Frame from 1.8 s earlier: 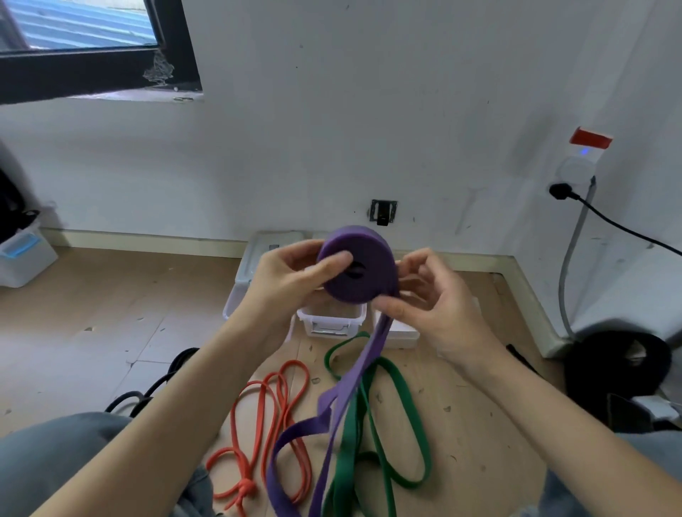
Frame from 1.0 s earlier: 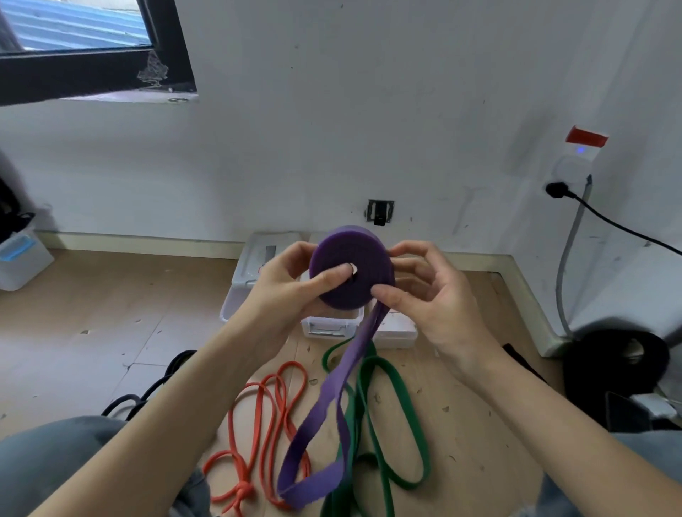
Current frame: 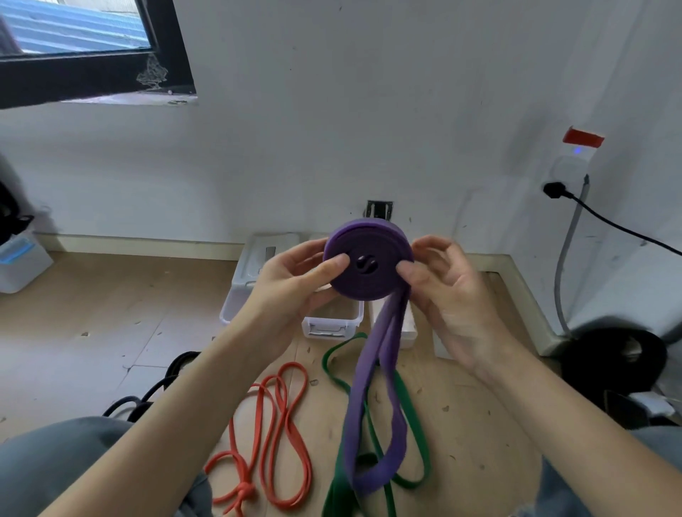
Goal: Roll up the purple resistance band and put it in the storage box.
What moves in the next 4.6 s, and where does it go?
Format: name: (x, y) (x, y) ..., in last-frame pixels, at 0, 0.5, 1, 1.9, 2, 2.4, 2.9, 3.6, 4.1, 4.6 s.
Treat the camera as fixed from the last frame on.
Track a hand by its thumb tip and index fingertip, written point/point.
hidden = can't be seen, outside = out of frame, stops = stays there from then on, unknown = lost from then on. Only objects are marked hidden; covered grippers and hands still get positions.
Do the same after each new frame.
purple resistance band: (368, 264) (376, 300) (376, 303) (364, 316) (356, 291) (371, 330) (382, 348) (371, 374) (377, 347) (385, 351)
left hand: (345, 261)/(351, 240) (365, 304)/(368, 276) (360, 291)/(364, 255) (358, 301)/(364, 277) (343, 273)/(350, 261) (368, 317)/(375, 292) (360, 333)/(364, 315) (359, 351)/(367, 332) (366, 314)/(366, 309) (378, 336)/(383, 311)
right hand: (399, 271)/(409, 246) (381, 286)/(380, 233) (375, 293)/(374, 247) (381, 297)/(377, 266) (377, 297)/(384, 266) (378, 288)/(366, 273) (377, 313)/(369, 293) (369, 345)/(367, 321) (385, 287)/(383, 286) (386, 320)/(385, 297)

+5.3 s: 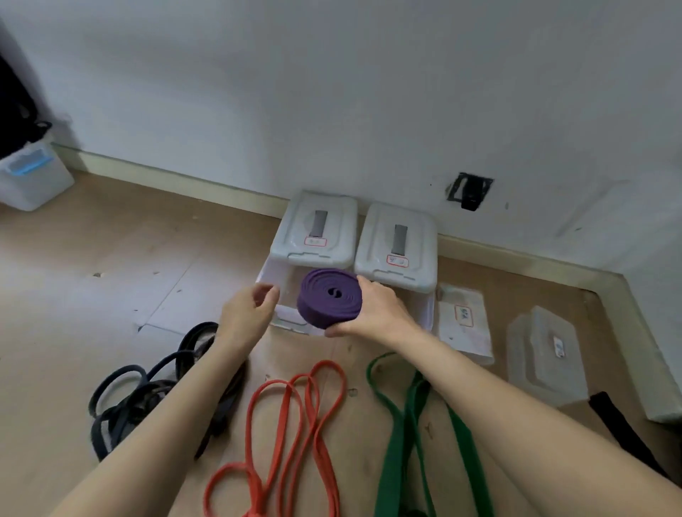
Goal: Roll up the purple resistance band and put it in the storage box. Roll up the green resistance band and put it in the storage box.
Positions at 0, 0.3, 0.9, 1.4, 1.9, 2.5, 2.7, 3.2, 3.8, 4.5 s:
purple resistance band: (330, 296) (293, 282) (294, 297) (307, 299) stops
green resistance band: (405, 490) (405, 490) (405, 490) (405, 490) (405, 490) (506, 514) outside (612, 463) (609, 445) outside
left hand: (279, 289)/(280, 291) (276, 326)/(272, 299) (277, 329)/(276, 294) (323, 399)/(325, 375) (380, 437)/(383, 411) (508, 495)/(523, 395) outside (608, 488)/(610, 466) (596, 496)/(619, 481) outside
right hand: (319, 334)/(339, 287) (283, 301)/(309, 290) (290, 301)/(313, 292) (397, 416)/(403, 411) (419, 445)/(444, 419) (509, 452)/(570, 493) unknown

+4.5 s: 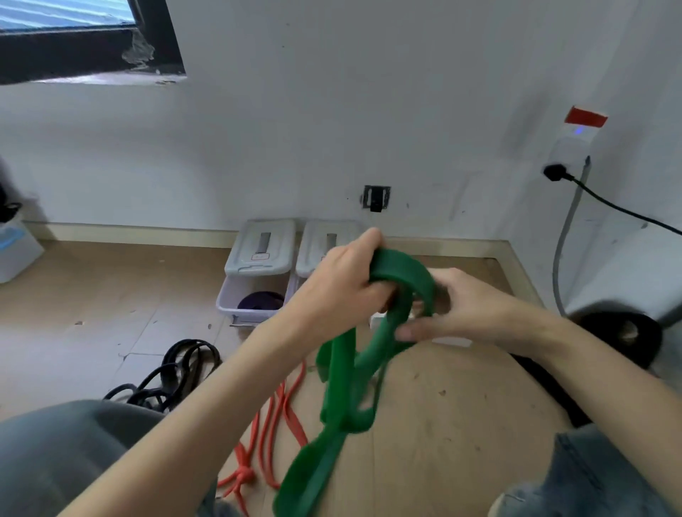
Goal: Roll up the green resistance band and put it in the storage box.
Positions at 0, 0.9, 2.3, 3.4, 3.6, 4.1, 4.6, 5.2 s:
green resistance band: (373, 341) (390, 318) (371, 381) (404, 381) (418, 387) (416, 358) (395, 341) (377, 314)
left hand: (389, 274)/(382, 265) (374, 275)/(391, 249) (374, 334)/(383, 312) (366, 336)/(368, 310) (356, 315)/(360, 329) (349, 291)/(359, 291) (370, 355)/(378, 328) (359, 282)/(369, 281)
right hand: (387, 332)/(376, 298) (385, 343)/(372, 306) (362, 361)/(355, 294) (374, 328)/(351, 307) (379, 324)/(371, 309) (372, 308)/(354, 275) (369, 347)/(347, 325) (359, 312)/(372, 288)

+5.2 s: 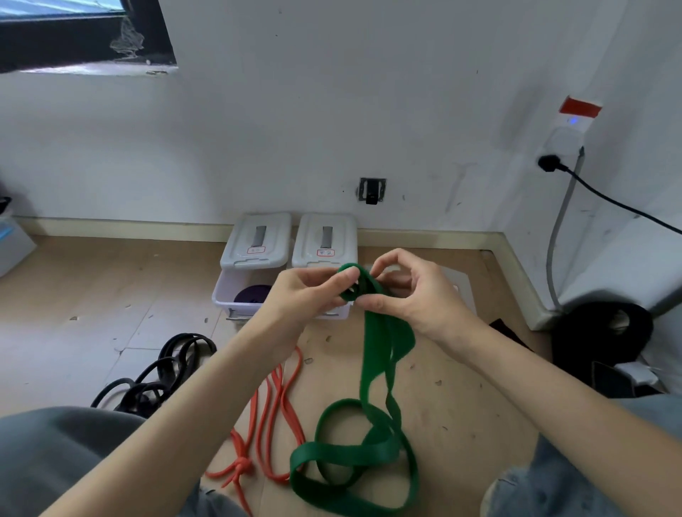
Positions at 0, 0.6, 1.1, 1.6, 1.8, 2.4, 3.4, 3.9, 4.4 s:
green resistance band: (373, 304) (365, 277) (371, 280) (361, 260) (369, 291) (364, 248) (375, 280) (362, 249) (364, 251)
left hand: (354, 272)/(364, 271) (352, 281)/(358, 264) (361, 301)/(363, 275) (349, 266)/(357, 249) (354, 308)/(361, 268) (360, 268)/(361, 244) (358, 295)/(364, 258) (357, 272)/(355, 242) (353, 258)/(360, 232)
right hand: (354, 301)/(368, 278) (368, 282)/(380, 254) (366, 294)/(362, 260) (367, 280)/(384, 253) (371, 297)/(358, 269) (363, 277)/(380, 254) (367, 275)/(356, 245) (377, 271)/(389, 244) (393, 236)/(403, 221)

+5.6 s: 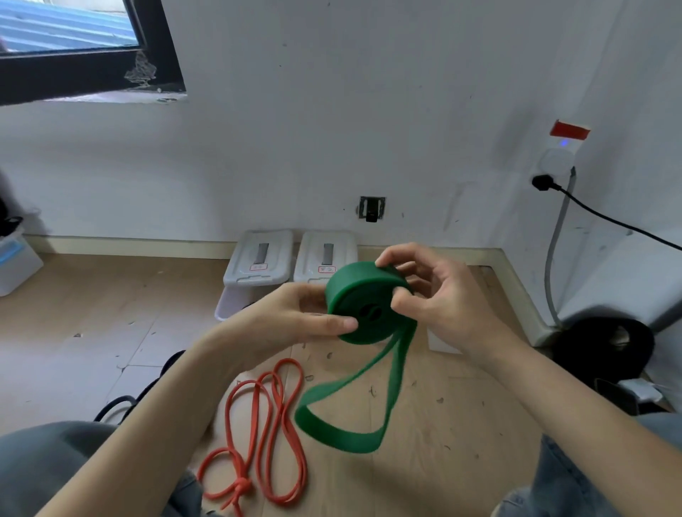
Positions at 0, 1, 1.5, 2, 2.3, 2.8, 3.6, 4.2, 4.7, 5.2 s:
green resistance band: (368, 304) (356, 289) (357, 311) (369, 342) (354, 312) (371, 321) (373, 372) (374, 386) (391, 357) (372, 334)
left hand: (358, 327)/(369, 303) (343, 293)/(351, 276) (347, 309)/(353, 288) (360, 348)/(363, 323) (343, 326)/(351, 304) (352, 319)/(362, 298) (364, 348)/(370, 328) (371, 358)/(377, 337) (384, 336)/(387, 326) (363, 315)/(360, 316)
right hand: (387, 295)/(372, 266) (372, 299)/(384, 271) (377, 310)/(386, 278) (369, 326)/(372, 297) (374, 315)/(385, 290) (385, 313)/(388, 285) (371, 338)/(368, 320) (374, 350)/(362, 337) (400, 319)/(392, 328) (379, 317)/(385, 315)

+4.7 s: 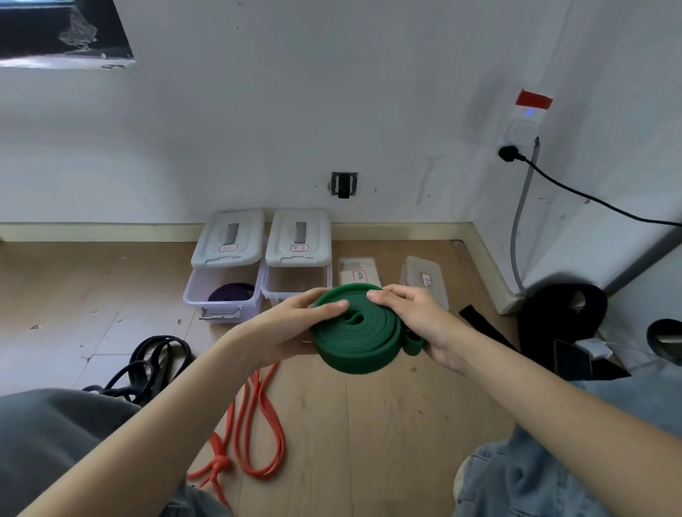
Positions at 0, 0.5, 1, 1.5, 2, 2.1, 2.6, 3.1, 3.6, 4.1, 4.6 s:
green resistance band: (357, 328) (342, 307) (374, 288) (370, 280) (395, 260) (407, 246) (362, 274) (365, 288) (363, 295) stops
small clear box with hinged lid: (359, 274) (359, 274) (359, 274) (353, 276) (372, 284) (369, 280) (367, 295) (366, 286) (365, 287) (366, 288) (363, 293)
left hand: (348, 307)/(354, 298) (333, 289)/(331, 291) (341, 290)/(345, 297) (350, 287)/(345, 290) (368, 261)/(379, 265) (395, 272)/(399, 269) (352, 300)/(349, 291) (348, 302)/(346, 294) (351, 302)/(350, 292) (355, 302)/(350, 290) (269, 420)/(248, 397)
right hand: (365, 290)/(359, 300) (348, 291)/(355, 289) (359, 306)/(383, 280) (357, 292)/(379, 275) (384, 274)/(403, 255) (395, 257)/(409, 245) (351, 274)/(366, 278) (350, 301)/(385, 284) (355, 307)/(377, 288) (357, 311)/(374, 289) (296, 402)/(297, 397)

